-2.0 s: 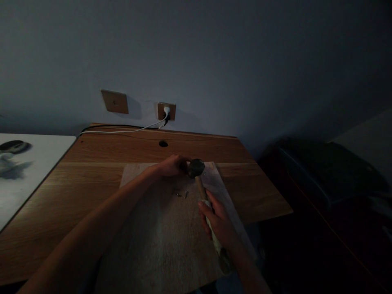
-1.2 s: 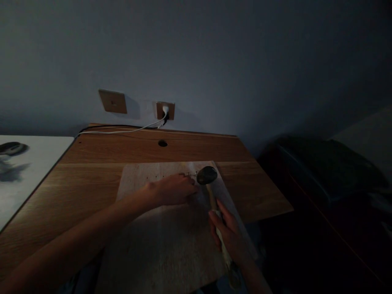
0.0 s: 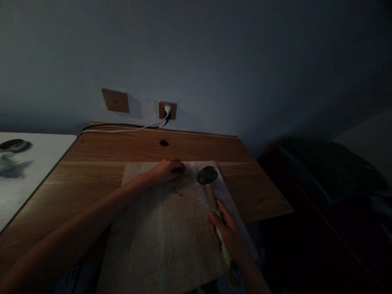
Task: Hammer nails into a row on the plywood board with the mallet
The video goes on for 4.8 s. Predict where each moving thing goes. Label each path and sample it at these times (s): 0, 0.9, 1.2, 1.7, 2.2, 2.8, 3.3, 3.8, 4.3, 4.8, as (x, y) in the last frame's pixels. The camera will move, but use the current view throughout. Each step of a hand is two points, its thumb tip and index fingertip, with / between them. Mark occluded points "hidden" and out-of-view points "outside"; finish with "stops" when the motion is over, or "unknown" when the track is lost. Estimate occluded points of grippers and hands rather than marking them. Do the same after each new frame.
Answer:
rubber mallet with pale handle: (216, 211) (201, 205) (207, 215) (208, 214) (207, 214) (203, 209) (190, 202) (191, 204) (210, 210) (208, 210)
left hand: (179, 174)/(183, 174) (174, 178)/(181, 169) (170, 187)/(173, 187) (166, 174)/(172, 174) (167, 173)/(171, 178) (169, 174)/(175, 174) (167, 175)/(176, 165) (165, 176)/(176, 164) (175, 190)/(177, 189) (170, 176)/(171, 177)
right hand: (208, 209)/(207, 200) (193, 203)/(191, 192) (200, 212)/(198, 202) (201, 215)/(199, 204) (201, 214)/(201, 203) (195, 209)/(192, 197) (183, 202)/(180, 191) (184, 203)/(181, 190) (202, 210)/(200, 202) (201, 211)/(197, 201)

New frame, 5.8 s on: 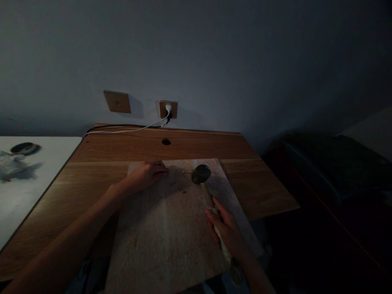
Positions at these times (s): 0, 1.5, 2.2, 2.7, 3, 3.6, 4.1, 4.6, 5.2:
rubber mallet with pale handle: (211, 207) (187, 200) (211, 201) (200, 203) (183, 197) (177, 201) (211, 201) (196, 204) (171, 198)
small metal nail: (184, 192) (184, 192) (184, 192) (184, 192) hidden hidden hidden (154, 171) (154, 171)
left hand: (165, 171)/(168, 175) (165, 176)/(170, 165) (153, 170)/(158, 171) (158, 174)/(164, 175) (156, 174)/(163, 169) (154, 174)/(164, 162) (178, 189)/(183, 189) (148, 174)/(156, 173) (148, 176)/(154, 171)
right hand: (204, 208)/(201, 198) (181, 201)/(178, 190) (203, 202)/(200, 192) (193, 203)/(190, 191) (176, 199)/(172, 189) (171, 202)/(166, 192) (203, 202)/(201, 195) (191, 205)/(186, 196) (166, 199)/(166, 200)

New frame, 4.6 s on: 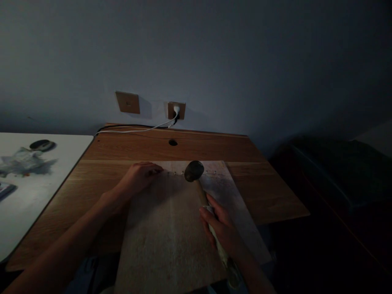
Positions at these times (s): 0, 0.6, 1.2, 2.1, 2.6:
rubber mallet with pale handle: (205, 205) (182, 199) (175, 200) (200, 228) (200, 228)
left hand: (156, 173)/(163, 172) (156, 175)/(162, 171) (153, 176)/(159, 161) (152, 180)/(156, 168) (131, 258)/(144, 235)
right hand: (199, 206)/(194, 197) (175, 199)/(175, 200) (169, 202)/(166, 200) (206, 236)/(202, 224) (215, 270)/(214, 239)

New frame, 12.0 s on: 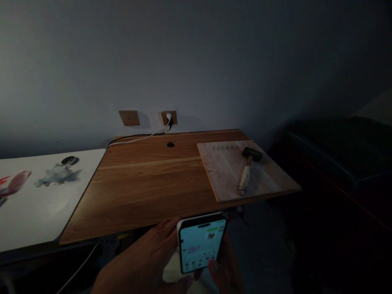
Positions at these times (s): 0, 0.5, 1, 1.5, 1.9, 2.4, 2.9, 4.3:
smartphone: (201, 243) (203, 241) (204, 238) (202, 235) (197, 235) (199, 236) (201, 235) (200, 239)
left hand: (181, 278)/(201, 229) (180, 269)/(201, 231) (178, 266)/(201, 230) (181, 258)/(196, 232) (177, 259)/(192, 235) (175, 265)/(196, 224) (176, 259)/(194, 230) (173, 261)/(197, 225)
right hand: (212, 260)/(204, 237) (211, 252)/(205, 232) (209, 250)/(203, 239) (206, 257)/(204, 232) (204, 261)/(203, 233) (199, 261)/(204, 233) (202, 259)/(201, 233) (213, 265)/(198, 239)

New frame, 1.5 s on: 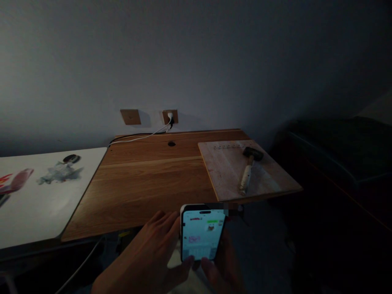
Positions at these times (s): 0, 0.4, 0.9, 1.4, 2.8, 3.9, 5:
left hand: (181, 256)/(196, 230) (177, 257)/(192, 233) (175, 262)/(197, 223) (176, 257)/(194, 228) (174, 258)/(197, 223) (178, 254)/(194, 221) (174, 264)/(198, 227)
right hand: (206, 255)/(204, 231) (204, 259)/(203, 231) (199, 259)/(204, 232) (202, 257)/(201, 232) (213, 263)/(198, 237) (214, 265)/(199, 237) (203, 265)/(205, 238)

